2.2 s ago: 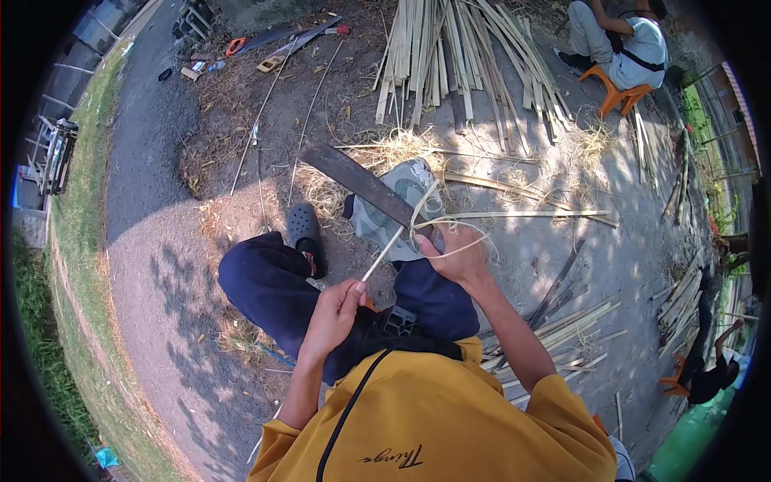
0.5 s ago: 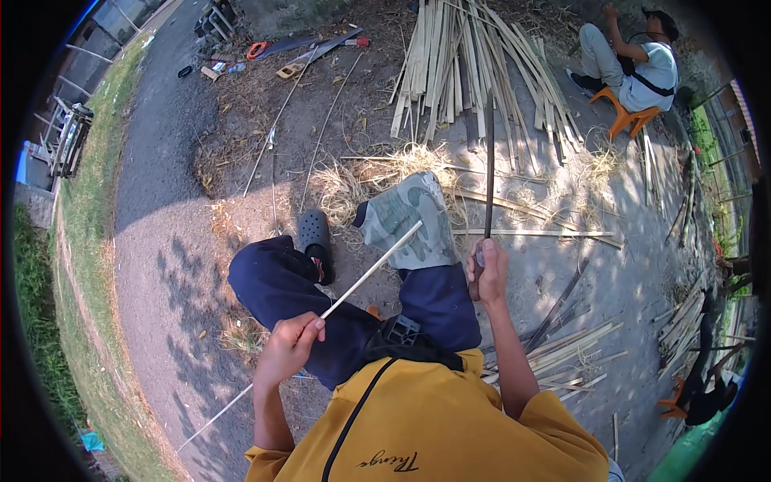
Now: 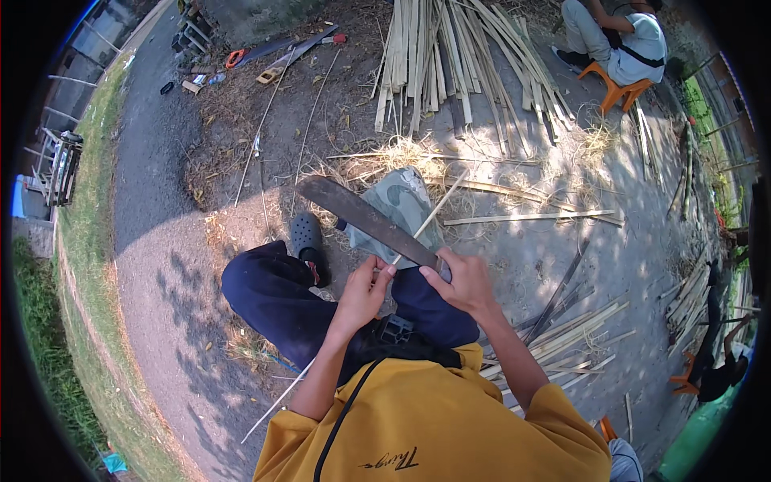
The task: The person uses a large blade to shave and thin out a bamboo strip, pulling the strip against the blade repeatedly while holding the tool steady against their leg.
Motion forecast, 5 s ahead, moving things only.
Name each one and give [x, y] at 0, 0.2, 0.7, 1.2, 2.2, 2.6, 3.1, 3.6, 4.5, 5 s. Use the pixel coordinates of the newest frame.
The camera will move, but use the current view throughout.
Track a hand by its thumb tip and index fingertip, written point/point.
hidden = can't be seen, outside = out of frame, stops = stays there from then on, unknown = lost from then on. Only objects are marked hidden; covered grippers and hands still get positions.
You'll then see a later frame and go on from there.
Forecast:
large dark machete: [371, 222] [365, 232] [378, 210] [414, 192] [357, 245] [356, 247] [372, 217] [378, 213] [373, 227] [366, 234]
thin bamboo strip: [376, 282] [382, 269] [386, 288] [386, 292] [387, 279] [403, 255] [384, 285] [379, 294] [375, 299] [394, 276]
left hand: [392, 265]/[387, 271] [393, 260]/[388, 261] [371, 315]/[359, 297] [368, 329]/[362, 325] [380, 292]/[379, 294] [395, 271]/[392, 274] [374, 296]/[371, 302] [368, 305]/[364, 309] [362, 313]/[357, 317] [388, 282]/[389, 284]
right hand: [423, 266]/[440, 256] [414, 270]/[432, 259] [422, 257]/[435, 255] [437, 248]/[437, 253] [411, 279]/[429, 264] [410, 278]/[428, 264] [415, 266]/[433, 258] [420, 259]/[435, 253] [417, 267]/[434, 255] [415, 271]/[431, 258]

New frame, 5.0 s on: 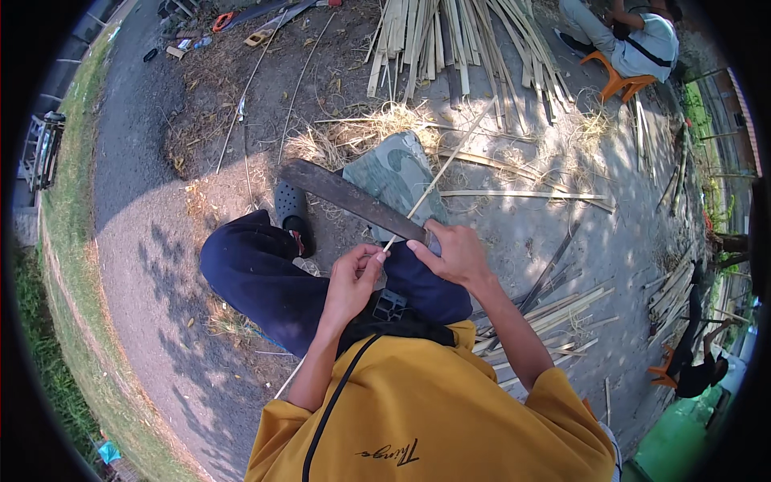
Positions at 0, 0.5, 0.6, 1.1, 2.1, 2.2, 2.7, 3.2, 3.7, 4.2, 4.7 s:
large dark machete: [359, 202] [370, 182] [367, 186] [358, 199] [367, 189] [359, 198] [369, 187] [368, 188] [364, 192] [358, 201] [357, 194]
thin bamboo strip: [387, 248] [371, 267] [365, 279] [369, 274] [370, 280] [371, 279] [362, 289] [376, 263] [374, 262] [369, 266] [370, 267]
left hand: [381, 255]/[382, 257] [362, 276]/[368, 284] [354, 289]/[361, 297] [359, 283]/[363, 291] [361, 288]/[368, 300] [363, 285]/[370, 296] [352, 300]/[357, 310] [378, 262]/[369, 253] [388, 242]/[393, 254] [385, 250]/[386, 264] [377, 258]/[378, 270]

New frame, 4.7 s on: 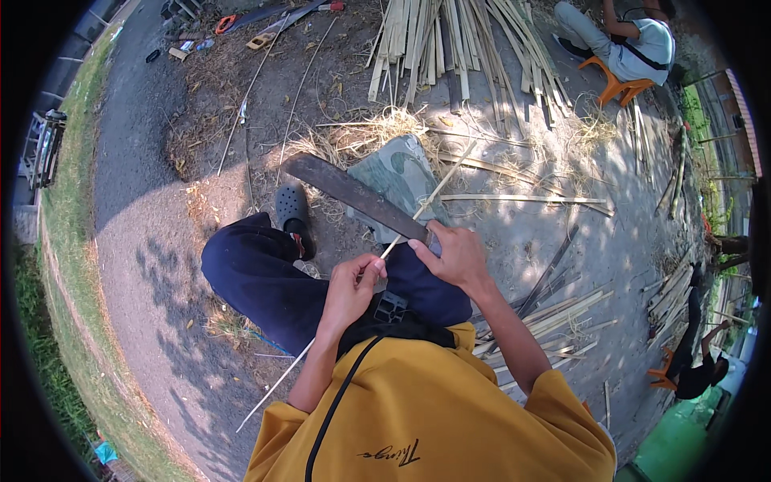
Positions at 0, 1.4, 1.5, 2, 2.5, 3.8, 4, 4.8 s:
thin bamboo strip: [371, 269] [370, 275] [359, 290] [366, 283] [349, 307] [368, 286] [359, 300] [327, 335]
left hand: [379, 259]/[379, 272] [372, 273]/[374, 289] [358, 292]/[361, 308] [364, 281]/[365, 297] [344, 308]/[345, 326] [367, 282]/[369, 301] [356, 298]/[358, 317] [321, 339]/[323, 354]

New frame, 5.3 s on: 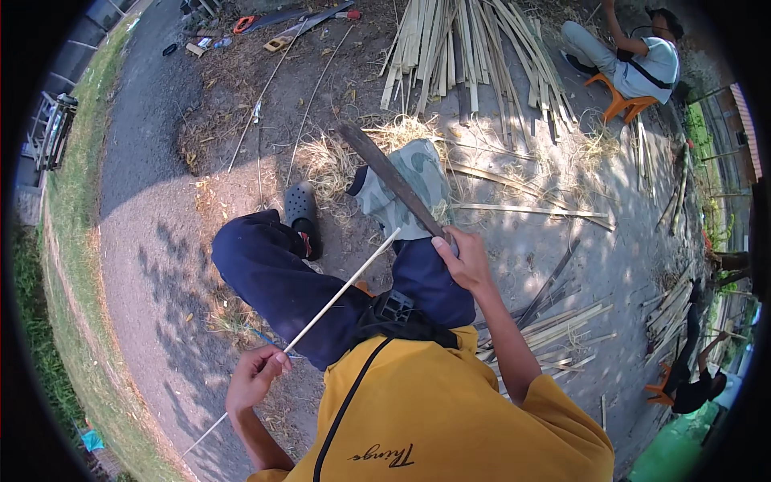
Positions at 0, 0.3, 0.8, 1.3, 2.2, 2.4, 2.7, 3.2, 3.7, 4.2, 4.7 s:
large dark machete: [398, 184] [470, 174] [497, 178] [460, 159] [505, 167] [416, 180] [374, 193] [379, 185] [377, 188] [392, 178] [454, 162]
thin bamboo strip: [302, 333] [297, 311] [278, 314] [213, 291] [387, 244] [385, 244] [378, 253] [371, 268] [342, 310] [312, 341] [326, 296]
left hand: [281, 352]/[285, 365] [287, 319]/[291, 331] [264, 320]/[263, 336] [208, 303]/[216, 320] [407, 224]/[409, 238] [404, 226]/[406, 240] [397, 234]/[399, 247] [377, 260]/[379, 273] [336, 317]/[338, 330] [300, 351]/[303, 363] [318, 303]/[321, 317]
right hand: [432, 236]/[443, 236] [468, 228]/[461, 242] [486, 238]/[482, 247] [458, 229]/[472, 232] [494, 229]/[484, 237] [449, 233]/[457, 231] [422, 236]/[438, 229] [423, 230]/[438, 226] [419, 230]/[433, 224] [430, 224]/[438, 223] [468, 223]/[458, 237]

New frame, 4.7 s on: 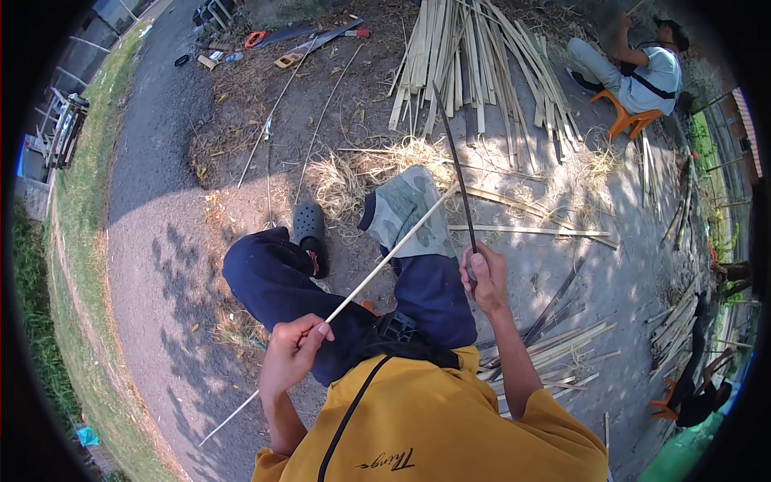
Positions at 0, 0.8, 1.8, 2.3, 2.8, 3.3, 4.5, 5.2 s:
large dark machete: [461, 187] [381, 222] [383, 214] [382, 209] [392, 207] [395, 203] [397, 202] [381, 211]
thin bamboo strip: [334, 315] [392, 268] [345, 328] [333, 338] [334, 332] [316, 339] [315, 338] [302, 346]
left hand: [325, 321]/[327, 334] [394, 261]/[398, 278] [341, 331]/[343, 347] [327, 343]/[328, 357] [330, 335]/[328, 347] [314, 339]/[313, 355] [310, 339]/[308, 352] [295, 350]/[295, 364]
right hand: [473, 248]/[464, 261] [426, 261]/[441, 252] [424, 256]/[437, 249] [421, 256]/[436, 250] [426, 253]/[439, 246] [429, 251]/[439, 246] [428, 252]/[439, 247] [423, 254]/[435, 248]

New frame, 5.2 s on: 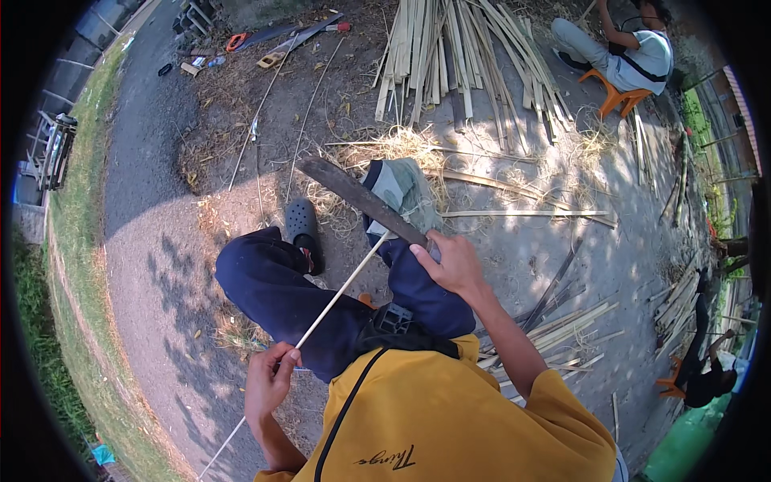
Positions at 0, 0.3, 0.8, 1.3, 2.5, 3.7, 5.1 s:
large dark machete: [369, 204] [378, 199] [393, 188] [487, 166] [485, 260] hidden [477, 268]
thin bamboo strip: [299, 345] [287, 359] [188, 379] [225, 277] [298, 200] [279, 239] hidden
green camouflage cloth: [402, 196] [402, 196] [402, 196] [402, 196] [402, 196] [405, 166] [414, 48]
left hand: [293, 350]/[293, 364] [277, 369]/[279, 380] [199, 391]/[212, 404] [220, 287]/[229, 304] [304, 182]/[298, 195] [297, 170]/[298, 181] [397, 135]/[366, 102]
right hand: [414, 244]/[427, 237] [417, 240]/[430, 237] [429, 235]/[442, 243] [489, 222]/[480, 235] [471, 284]/[484, 280] [504, 104]/[510, 101] unknown

